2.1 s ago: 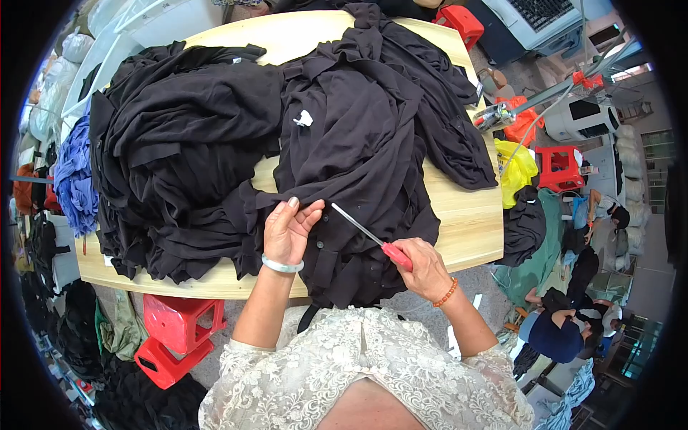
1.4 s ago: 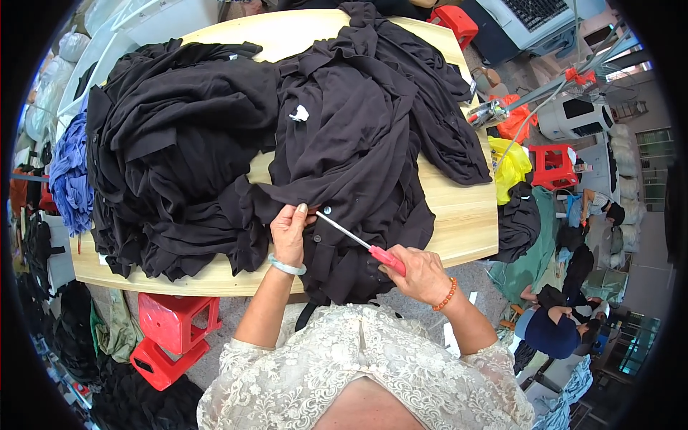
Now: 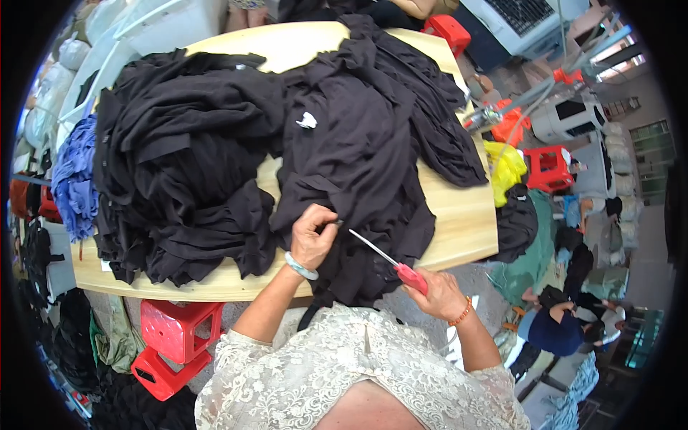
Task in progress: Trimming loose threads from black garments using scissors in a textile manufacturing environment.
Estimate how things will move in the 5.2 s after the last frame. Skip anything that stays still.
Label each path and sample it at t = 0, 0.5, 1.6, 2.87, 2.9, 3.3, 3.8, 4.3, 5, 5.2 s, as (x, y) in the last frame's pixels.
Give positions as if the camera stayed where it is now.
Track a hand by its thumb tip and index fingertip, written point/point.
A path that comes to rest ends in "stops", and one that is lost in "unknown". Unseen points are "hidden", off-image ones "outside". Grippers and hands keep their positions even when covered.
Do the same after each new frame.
red air blow gun with metal nozzle: (405, 274) (420, 255) (425, 257) (419, 255) (418, 255) (417, 263) (412, 272) (395, 277) (399, 272) (411, 280)
black buttoned shirt: (346, 156) (191, 63) (191, 131) stops
left hand: (335, 222)/(335, 217) (81, 100)/(69, 83) (261, 215)/(262, 210) (273, 243)/(276, 230) (269, 241)/(272, 229) (330, 261)/(332, 260) (302, 223)/(308, 236) (294, 246)/(303, 242) (332, 259)/(338, 256) (340, 258)/(343, 259)
right hand: (406, 288)/(416, 280) (410, 265)/(416, 257) (420, 263)/(423, 268) (417, 259)/(424, 262) (417, 260)/(424, 262) (418, 271)/(425, 258) (415, 277)/(417, 264) (402, 283)/(401, 269) (399, 281)/(403, 267) (412, 289)/(416, 276)

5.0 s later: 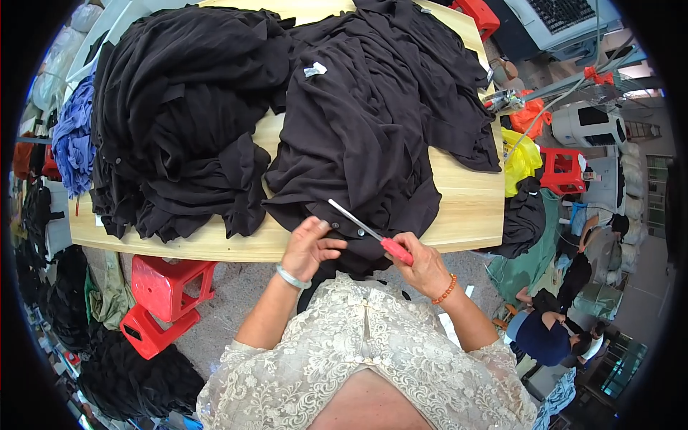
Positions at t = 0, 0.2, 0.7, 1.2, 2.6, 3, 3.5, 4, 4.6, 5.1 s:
red air blow gun with metal nozzle: (392, 247) (404, 258) (399, 270) (427, 244) (409, 220) (363, 174) (335, 155) (345, 172) (414, 203) (435, 229)
black buttoned shirt: (344, 156) (343, 156) (341, 159) (350, 153) (191, 81) stops
black buttoned shirt: hidden hidden hidden hidden (343, 182) (350, 176) (339, 162) (344, 170) (353, 177) (348, 174)
left hand: (321, 224)/(328, 222) (329, 224)/(333, 225) (317, 215)/(324, 218) (303, 157)/(300, 163) (278, 158)/(283, 146) (306, 155)/(325, 124) (281, 193)/(294, 127) (299, 218)/(309, 146) (276, 241)/(284, 228) (328, 223)/(343, 225)
right hand: (391, 257)/(397, 242) (404, 267)/(410, 254) (402, 280)/(412, 271) (417, 251)/(425, 240) (395, 237)/(405, 229) (353, 202)/(361, 184) (311, 180)/(322, 161) (318, 216)/(329, 185) (410, 225)/(415, 211) (441, 237)/(443, 225)

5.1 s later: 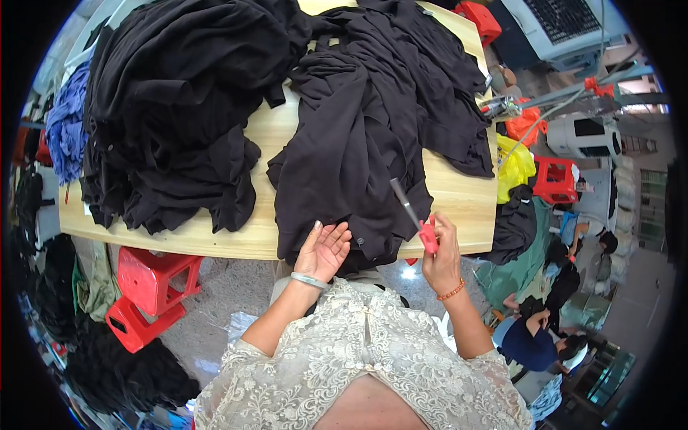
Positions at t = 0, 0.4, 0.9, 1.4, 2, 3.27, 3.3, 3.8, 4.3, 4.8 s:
red air blow gun with metal nozzle: (426, 232) (410, 245) (414, 235) (430, 232) (426, 239) (418, 183) (416, 181) (422, 169) (430, 168) (422, 171)
black buttoned shirt: (339, 172) (336, 175) (336, 181) (338, 184) (346, 190) (379, 157) (381, 156) (357, 161) (348, 189) (348, 189)
left hand: (316, 222)/(332, 225) (310, 220)/(313, 221) (315, 224)/(321, 224) (351, 244)/(347, 242) (351, 252)/(352, 251) (336, 241)/(336, 236) (335, 241)/(336, 236) (346, 233)/(348, 230) (329, 234)/(333, 235) (327, 257)/(328, 256)
right hand: (431, 241)/(434, 229) (417, 252)/(416, 240) (422, 242)/(421, 230) (435, 238)/(433, 227) (437, 244)/(431, 232) (415, 198)/(425, 178) (414, 196)/(424, 175) (414, 182)/(428, 161) (421, 181)/(425, 160) (413, 185)/(428, 161)

